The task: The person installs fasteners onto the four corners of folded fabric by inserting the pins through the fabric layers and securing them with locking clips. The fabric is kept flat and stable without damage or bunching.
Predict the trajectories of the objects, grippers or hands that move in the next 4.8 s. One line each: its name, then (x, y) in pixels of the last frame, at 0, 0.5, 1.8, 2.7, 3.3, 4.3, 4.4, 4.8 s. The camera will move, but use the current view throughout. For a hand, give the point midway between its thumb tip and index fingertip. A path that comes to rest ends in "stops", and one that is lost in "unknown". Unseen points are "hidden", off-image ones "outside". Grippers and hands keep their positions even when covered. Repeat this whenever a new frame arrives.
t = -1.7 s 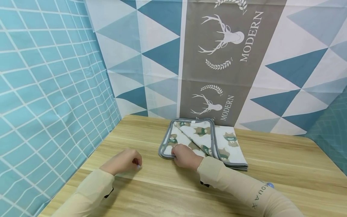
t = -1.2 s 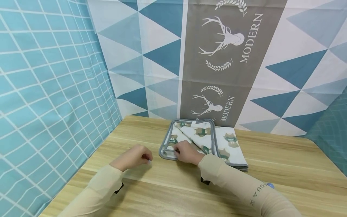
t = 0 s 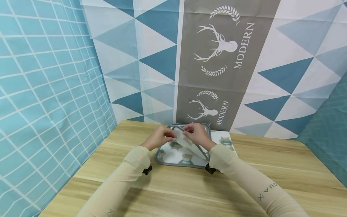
small blue locking clip: hidden hidden (257, 187) (223, 158) (205, 142) (184, 132) stops
right hand: (180, 133) (178, 134) (218, 148) (254, 189) (202, 143) (181, 132) stops

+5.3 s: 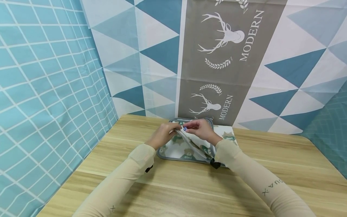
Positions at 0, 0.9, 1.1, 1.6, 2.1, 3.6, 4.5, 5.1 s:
folded bear-print fabric with gray trim: (196, 146) (196, 146) (196, 149) (196, 145) (196, 142) (203, 143) (206, 142) (210, 136)
small blue locking clip: (185, 129) (183, 130) (183, 130) (182, 129) (199, 118) (204, 127) stops
left hand: (177, 132) (176, 132) (175, 132) (167, 127) (142, 143) (117, 173) (132, 169) (165, 145)
right hand: (182, 129) (182, 131) (181, 138) (186, 130) (204, 121) (168, 160) (170, 150) (178, 133)

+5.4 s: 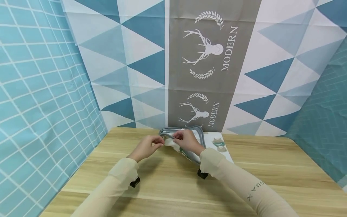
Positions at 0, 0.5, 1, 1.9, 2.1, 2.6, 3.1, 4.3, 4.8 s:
folded bear-print fabric with gray trim: (200, 142) (200, 143) (199, 142) (194, 152) (196, 150) (197, 148) (196, 149) (190, 151) (189, 152)
small blue locking clip: (259, 186) (259, 186) (259, 186) (259, 186) (259, 186) (258, 184) (225, 163) (170, 135) (169, 135)
right hand: (169, 140) (168, 141) (166, 143) (180, 145) (202, 150) (253, 189) (221, 164) (167, 136) (166, 136)

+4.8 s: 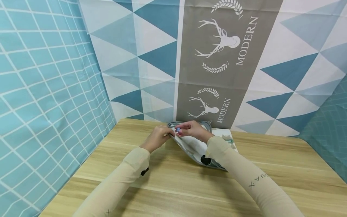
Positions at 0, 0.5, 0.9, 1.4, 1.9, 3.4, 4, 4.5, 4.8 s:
folded bear-print fabric with gray trim: (197, 148) (197, 149) (197, 148) (197, 148) (197, 147) (205, 141) (206, 143) (198, 147) (199, 146)
small blue locking clip: (178, 130) (178, 131) (178, 130) (178, 131) (178, 131) (174, 133) (173, 140) (166, 150) (164, 152)
left hand: (170, 137) (171, 137) (171, 137) (170, 138) (171, 137) (168, 137) (166, 141) (159, 154) (158, 162)
right hand: (174, 131) (175, 131) (174, 131) (173, 132) (174, 131) (172, 142) (170, 146) (190, 137) (211, 136)

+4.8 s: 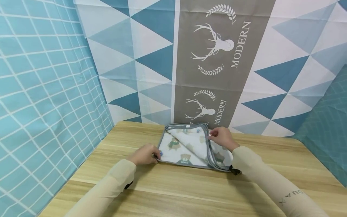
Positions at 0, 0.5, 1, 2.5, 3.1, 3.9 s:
small blue locking clip: (161, 154) hidden hidden (169, 155) stops
left hand: (155, 163) (171, 143) (196, 128) (162, 150) (197, 125) (199, 127)
right hand: (207, 137) (222, 152) stops

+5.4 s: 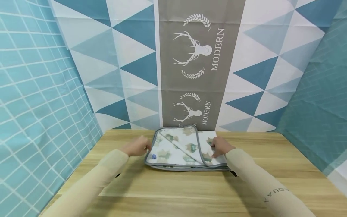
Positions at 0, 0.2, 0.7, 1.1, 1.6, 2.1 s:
left hand: (144, 151) (161, 139) (191, 130) (191, 130) (173, 132) unknown

